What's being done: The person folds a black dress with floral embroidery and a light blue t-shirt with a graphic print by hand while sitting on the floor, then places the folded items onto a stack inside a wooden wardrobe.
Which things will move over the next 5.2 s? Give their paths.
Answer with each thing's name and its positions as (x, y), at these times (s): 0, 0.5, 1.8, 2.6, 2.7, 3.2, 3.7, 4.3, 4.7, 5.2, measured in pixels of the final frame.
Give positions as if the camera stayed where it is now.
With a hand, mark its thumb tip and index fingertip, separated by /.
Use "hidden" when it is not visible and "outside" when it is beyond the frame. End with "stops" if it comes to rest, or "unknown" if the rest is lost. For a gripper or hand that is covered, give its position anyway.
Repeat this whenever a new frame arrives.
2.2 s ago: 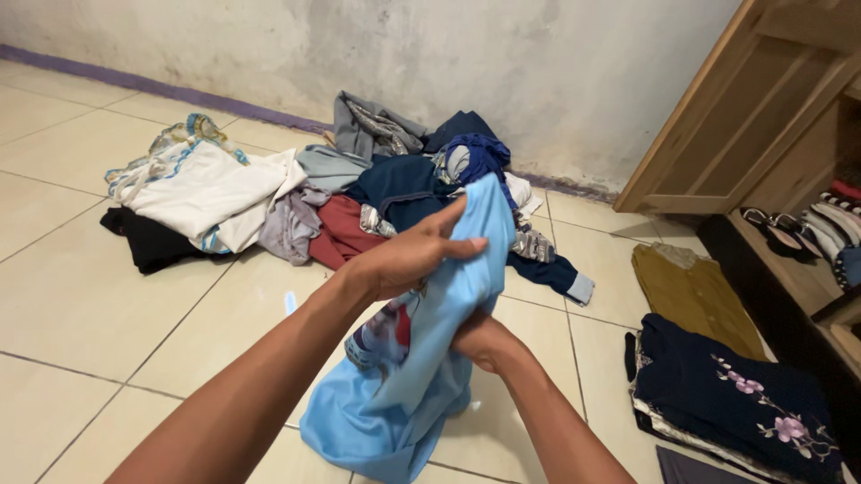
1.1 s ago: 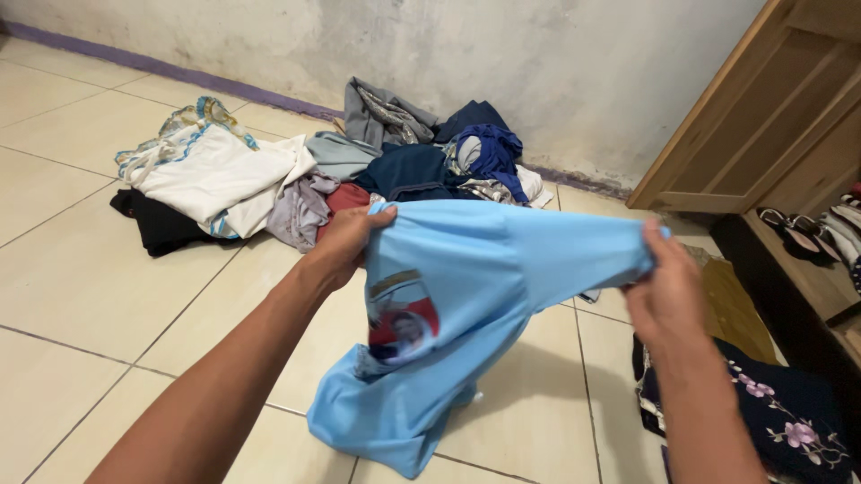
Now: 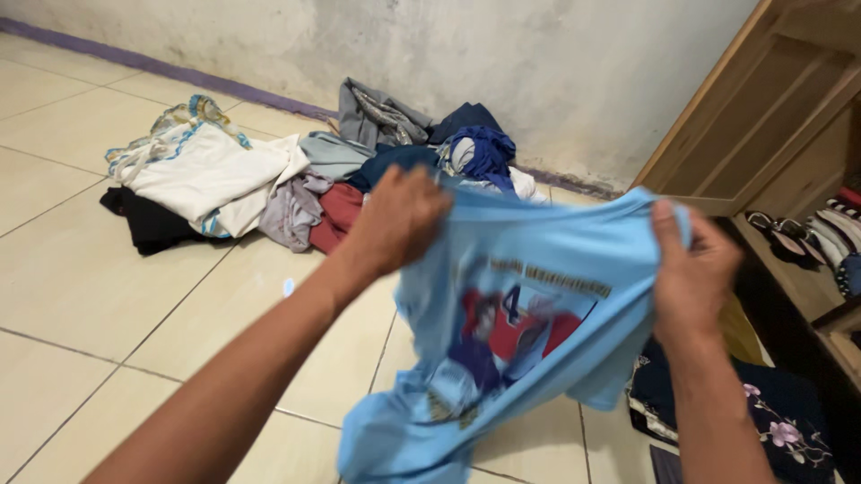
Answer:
light blue t-shirt with graphic print: (504, 329) (492, 333) (449, 378) (480, 384) (481, 384) (485, 389) (496, 391) (488, 391) (490, 390) (480, 396)
left hand: (438, 225)/(439, 213) (443, 207)/(444, 181) (376, 321)/(347, 303) (389, 322)/(380, 324) (390, 316)/(381, 321) (385, 313)/(380, 320) (412, 319)/(406, 321) (385, 323)/(378, 325) (404, 346)/(412, 340) (399, 337)/(394, 317)
right hand: (657, 208)/(647, 210) (675, 203)/(668, 205) (425, 407)/(441, 366) (468, 420)/(487, 381) (449, 417)/(467, 385) (441, 423)/(451, 417) (420, 325)/(450, 319) (415, 329)/(420, 339) (417, 328)/(423, 341) (404, 345)/(409, 352)

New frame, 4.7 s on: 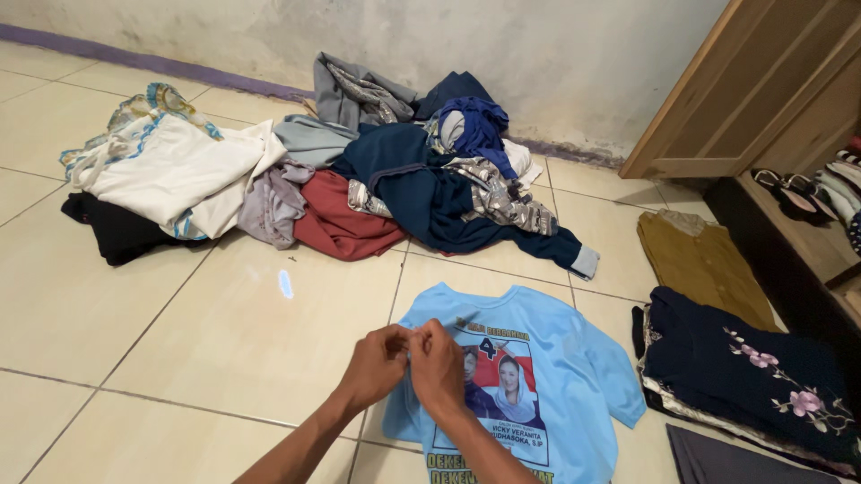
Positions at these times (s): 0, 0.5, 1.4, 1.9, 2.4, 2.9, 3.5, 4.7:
light blue t-shirt with graphic print: (498, 393) (488, 399) (485, 399) (485, 405) (481, 406) (482, 405) (492, 405) (482, 408)
left hand: (402, 349)/(411, 341) (396, 337)/(390, 314) (391, 298)/(383, 309) (385, 355)/(375, 358) (367, 335)/(365, 345) (373, 328)/(369, 337) (391, 336)/(390, 346) (394, 319)/(408, 335)
right hand: (415, 330)/(423, 343) (402, 352)/(408, 359) (358, 451)/(364, 449) (361, 472)/(387, 416) outside/(368, 434) outside/(360, 452) (372, 388)/(395, 363) (388, 376)/(393, 373)

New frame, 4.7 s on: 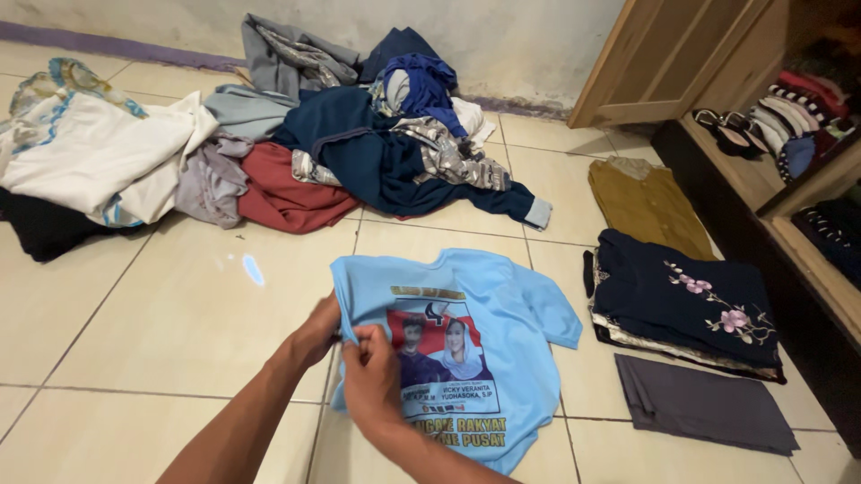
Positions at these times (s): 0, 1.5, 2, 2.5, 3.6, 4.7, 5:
light blue t-shirt with graphic print: (447, 360) (448, 376) (450, 374) (442, 366) (399, 386) (401, 400) (401, 403)
left hand: (351, 286)/(369, 300) (350, 334)/(344, 346) (349, 318)/(345, 326) (307, 302)/(323, 293) (402, 345)/(397, 305) (402, 453)/(375, 346) (399, 456)/(374, 346)
right hand: (348, 342)/(353, 338) (365, 323)/(370, 332) (364, 314)/(366, 323) (334, 348)/(338, 352) outside/(350, 413) (425, 448)/(445, 345) (427, 455)/(445, 348)

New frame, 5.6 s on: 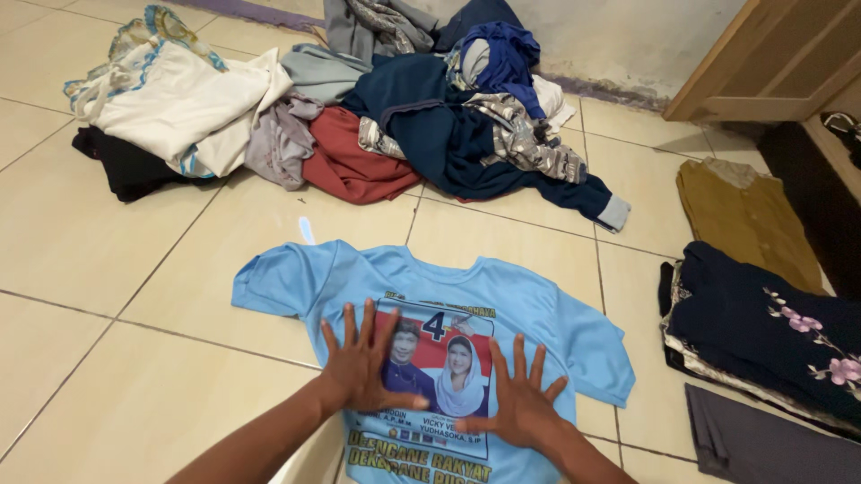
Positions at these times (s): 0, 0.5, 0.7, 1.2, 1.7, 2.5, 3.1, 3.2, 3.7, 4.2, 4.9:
light blue t-shirt with graphic print: (433, 383) (427, 374) (427, 371) (437, 331) (470, 250) (504, 46) (382, 107) (363, 116) (164, 107) (29, 112) (1, 133)
left hand: (421, 409)/(389, 310) (375, 261)/(365, 234) (363, 257)/(357, 245) (351, 163)/(346, 162) (366, 39)/outside outside outside outside outside outside outside
right hand: (459, 430)/(496, 341) (512, 289)/(532, 263) (520, 288)/(528, 279) (574, 219)/(574, 224) (695, 98)/(720, 92) outside outside outside outside outside outside

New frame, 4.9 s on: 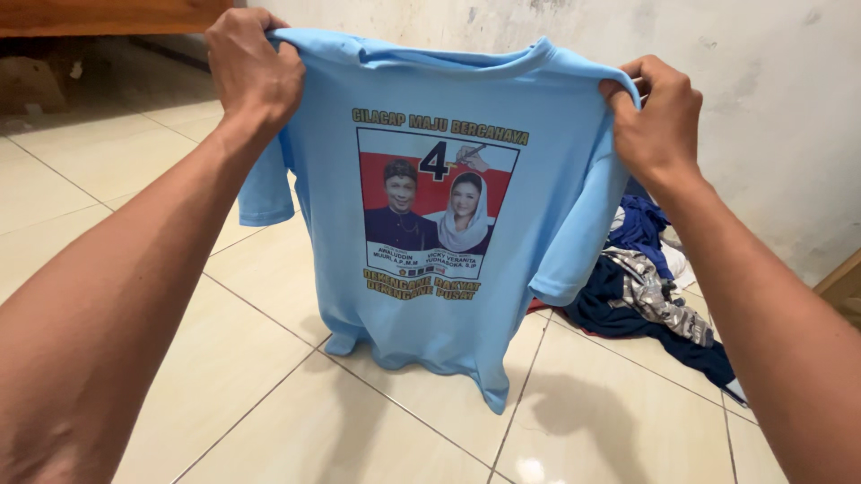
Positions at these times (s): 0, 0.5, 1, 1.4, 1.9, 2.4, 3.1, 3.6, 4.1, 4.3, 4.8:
light blue t-shirt with graphic print: (422, 226) (320, 239) (320, 277) (375, 350) (446, 382) (469, 401) stops
left hand: (280, 37)/(284, 32) (198, 49)/(202, 41) (371, 51)/(367, 43) (528, 259)/(532, 252) (584, 337)/(597, 303) (374, 401)/(361, 366) (439, 405)/(416, 368) (459, 388)/(436, 352) (464, 410)/(453, 371) (449, 401)/(442, 364) (387, 405)/(376, 369)
right hand: (609, 81)/(611, 84) (411, 177)/(413, 163) (379, 300)/(374, 291) (502, 464)/(500, 454) outside outside (578, 439)/(591, 409) (597, 427)/(607, 395) (583, 468)/(593, 430) (581, 481)/(593, 443) outside

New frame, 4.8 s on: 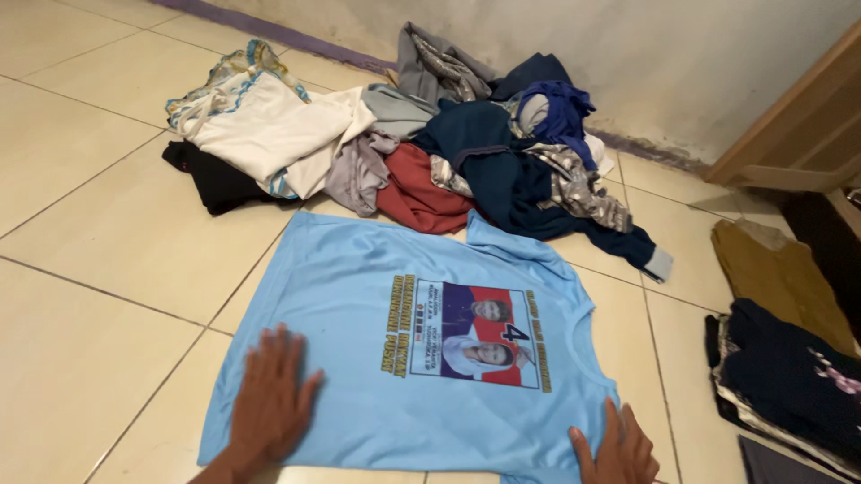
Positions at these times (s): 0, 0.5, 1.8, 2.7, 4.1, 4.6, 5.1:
light blue t-shirt with graphic print: (410, 343) (411, 337) (424, 342) (431, 349) (431, 349) (427, 346) (440, 322)
left hand: (322, 376)/(300, 337) outside/(519, 477) (548, 473)/(535, 404) (539, 406)/(530, 362) (313, 433)/(319, 371) (244, 401)/(253, 380) (297, 319)/(264, 306)
right hand: (572, 433)/(612, 403) (569, 464)/(576, 464) (603, 413)/(625, 417) (538, 438)/(554, 391) outside/(550, 461) (592, 466)/(570, 460) (601, 345)/(620, 347)

